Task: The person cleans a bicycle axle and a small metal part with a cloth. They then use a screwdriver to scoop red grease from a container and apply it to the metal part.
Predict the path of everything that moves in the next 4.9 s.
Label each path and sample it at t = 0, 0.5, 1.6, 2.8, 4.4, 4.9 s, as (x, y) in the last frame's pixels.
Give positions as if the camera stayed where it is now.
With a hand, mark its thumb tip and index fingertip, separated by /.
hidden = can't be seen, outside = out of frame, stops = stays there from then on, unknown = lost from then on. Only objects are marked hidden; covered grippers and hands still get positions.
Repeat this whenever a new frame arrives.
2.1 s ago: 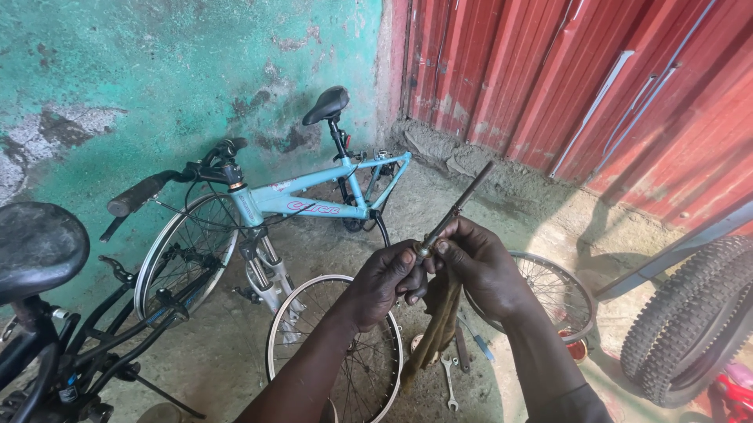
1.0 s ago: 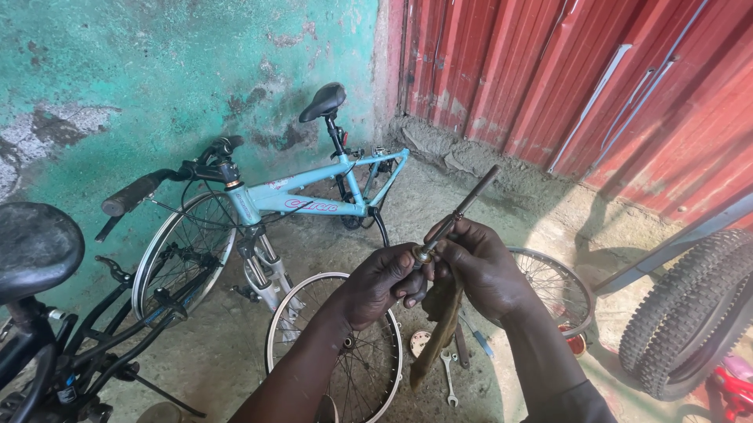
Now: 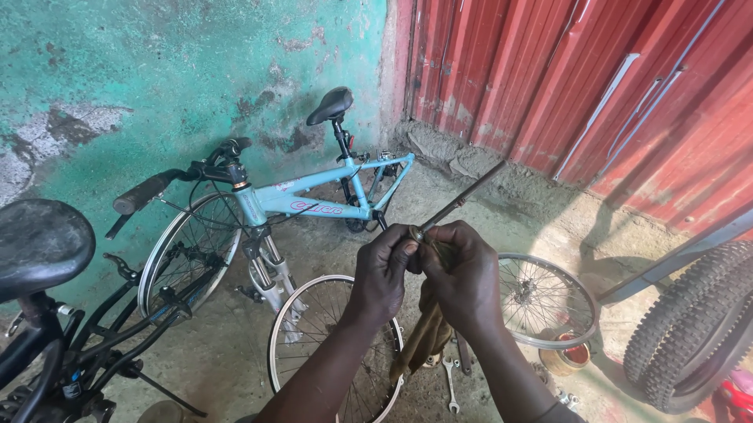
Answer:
dark metal bicycle axle: (456, 202) (447, 199) (401, 200) (400, 248) (341, 311) (326, 270)
dirty yellow-brown cloth: (428, 320) (422, 329) (450, 266) (459, 327) hidden (409, 419)
left hand: (415, 238)/(428, 246) (405, 235)/(406, 224) (355, 228)/(366, 219) (359, 255)/(364, 247) (308, 325)/(308, 334) (287, 295)/(291, 299)
right hand: (420, 258)/(423, 245) (413, 256)/(412, 244) (495, 214)/(492, 213) (473, 254)/(481, 262) unknown

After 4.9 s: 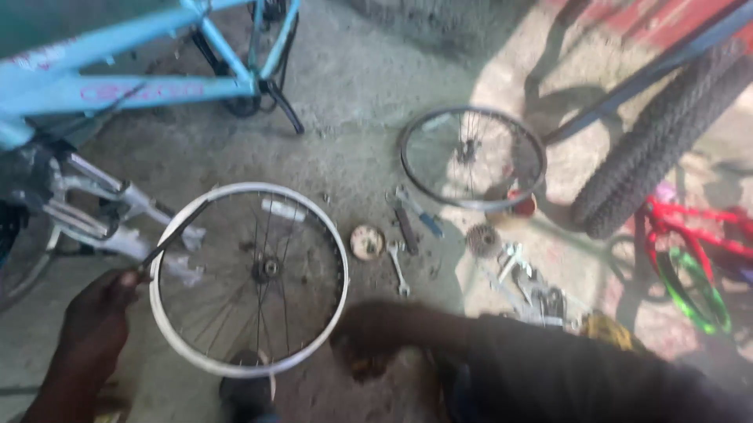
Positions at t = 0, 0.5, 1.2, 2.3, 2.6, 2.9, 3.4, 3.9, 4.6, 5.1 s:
dark metal bicycle axle: (174, 235) (305, 273) (297, 257) (445, 241) (427, 241) (387, 250) stops
dirty yellow-brown cloth: (367, 364) (388, 351) (382, 356) stops
small round metal cone nut: (372, 248) (372, 248) (372, 248) (372, 248) (372, 248) (372, 248) (372, 254) (372, 260) (338, 287) (323, 284)
left hand: (127, 284)/(143, 284) (288, 319)/(306, 318) (320, 322)/(325, 314) (340, 360)/(343, 351) (337, 360)/(341, 354) (336, 359)/(339, 358) (335, 361)/(338, 364) (328, 331)/(332, 336) (334, 293)/(334, 283) (327, 295)/(318, 294)
right hand: (354, 345)/(342, 347) (395, 301)/(384, 307) (358, 310)/(341, 296) (454, 269)/(467, 275) (450, 260)/(466, 269) (397, 258)/(395, 251) (379, 258)/(384, 254) (382, 257)/(372, 257) (351, 283)/(348, 280) (345, 298)/(332, 283)

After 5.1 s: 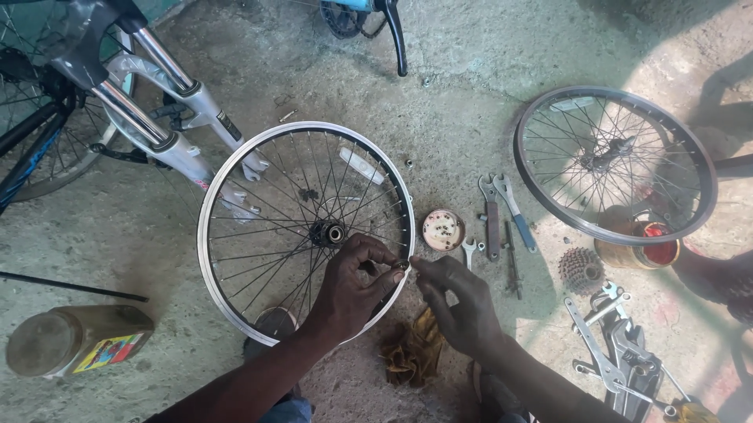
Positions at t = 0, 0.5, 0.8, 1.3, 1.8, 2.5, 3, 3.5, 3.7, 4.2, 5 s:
dirty yellow-brown cloth: (411, 350) (411, 350) (411, 350) (411, 350) (411, 350) (411, 350) (411, 350) (420, 314) (420, 322) (430, 327) (399, 390)
small round metal cone nut: (402, 264) (395, 264) (396, 263) (387, 265) (388, 269) (384, 273) (384, 277) (382, 278) (378, 277) (404, 328) hidden
left hand: (399, 276)/(390, 272) (395, 276)/(389, 268) (396, 274)/(388, 268) (385, 275)/(383, 269) (387, 275)/(387, 272) (382, 278)/(379, 275) (383, 283)/(380, 280) (380, 287)/(378, 282) (376, 288)/(376, 278) (393, 342)/(399, 333) unknown
right hand: (421, 287)/(412, 265) (423, 292)/(413, 269) (417, 293)/(406, 266) (483, 249)/(435, 259) (480, 259)/(426, 283) (443, 310)/(440, 305) (435, 311)/(442, 304) (394, 340)/(390, 332) (424, 350)/(421, 350) (470, 329)/(473, 322) unknown

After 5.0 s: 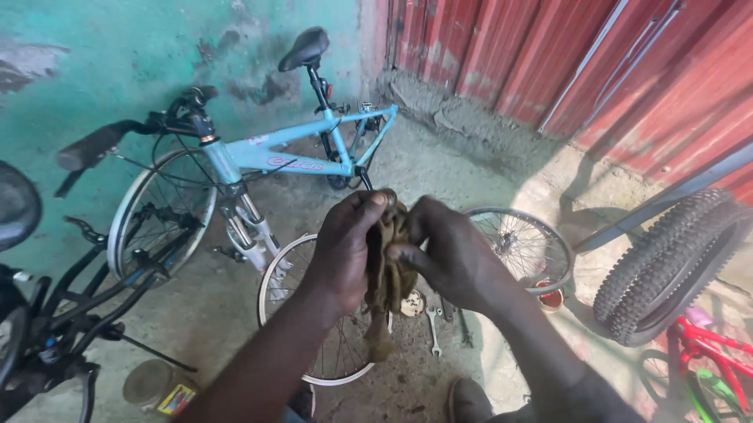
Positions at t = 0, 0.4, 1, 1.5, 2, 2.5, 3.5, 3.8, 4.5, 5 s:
dirty yellow-brown cloth: (387, 268) (377, 274) (397, 268) (427, 274) (426, 277) (434, 298) (422, 278) (418, 279) (424, 280) (417, 282)
small round metal cone nut: (386, 195) (378, 182) (402, 204) (401, 203) (405, 203) (410, 201) (417, 215) (414, 211) (415, 216) (414, 220)
left hand: (382, 196)/(385, 204) (375, 180)/(377, 190) (397, 203)/(402, 205) (397, 205)/(399, 207) (402, 206)/(400, 201) (405, 206)/(401, 198) (418, 219)/(416, 208) (414, 216)/(411, 207) (410, 214)/(412, 211) (407, 219)/(405, 215)
right hand: (389, 253)/(416, 235) (399, 288)/(415, 292) (422, 233)/(417, 239) (442, 236)/(433, 244) (489, 196)/(455, 217) (430, 222)/(440, 220) (428, 223)/(426, 212) (413, 230)/(418, 217) (423, 222)/(425, 219) (404, 236)/(412, 218)

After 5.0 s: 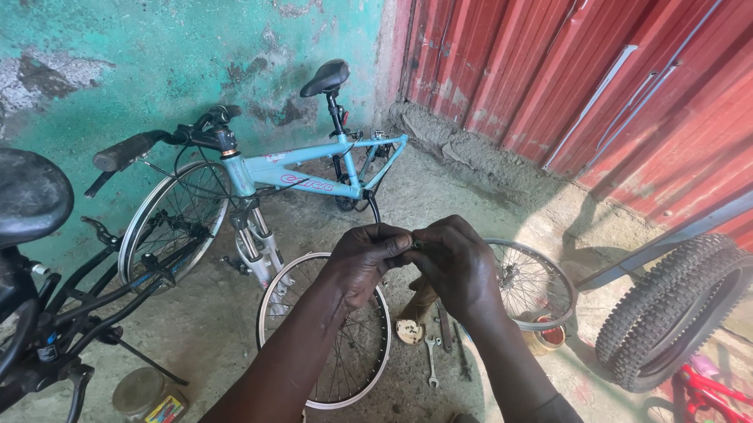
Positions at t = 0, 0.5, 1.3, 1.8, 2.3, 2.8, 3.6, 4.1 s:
dirty yellow-brown cloth: (422, 298) (432, 322) (436, 316) (427, 307) (421, 318) (420, 306) (430, 298) (416, 313)
right hand: (407, 256)/(415, 239) (404, 251)/(421, 239) (419, 245)/(434, 236) (412, 259)/(416, 246) (412, 259)/(413, 254) (425, 248)/(416, 241) (425, 244)/(424, 239) (404, 264)/(416, 239)

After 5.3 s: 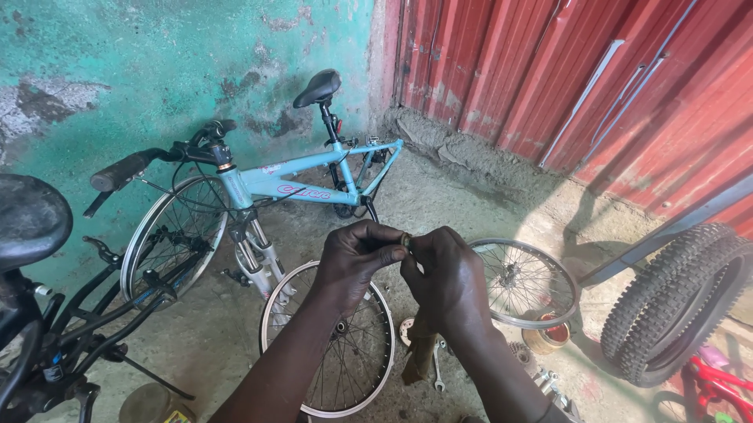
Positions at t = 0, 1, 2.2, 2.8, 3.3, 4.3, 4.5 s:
dirty yellow-brown cloth: (421, 341) (409, 285) (381, 272) (391, 246) (376, 258) (377, 265) (432, 302)
small round metal cone nut: (406, 243) (401, 243) (362, 214) (369, 197) (323, 195) (307, 200) (341, 207)
left hand: (405, 253)/(398, 237) (397, 243)/(398, 235) (354, 213)/(355, 216) (357, 198)/(360, 198) (314, 196)/(312, 195) (299, 198)/(297, 199) (331, 203)/(334, 201)
right hand: (404, 257)/(416, 254) (429, 248)/(427, 211) (400, 262)/(402, 257) (400, 296)/(401, 294) (393, 279)/(394, 270) (420, 262)/(419, 266) (440, 236)/(438, 246)

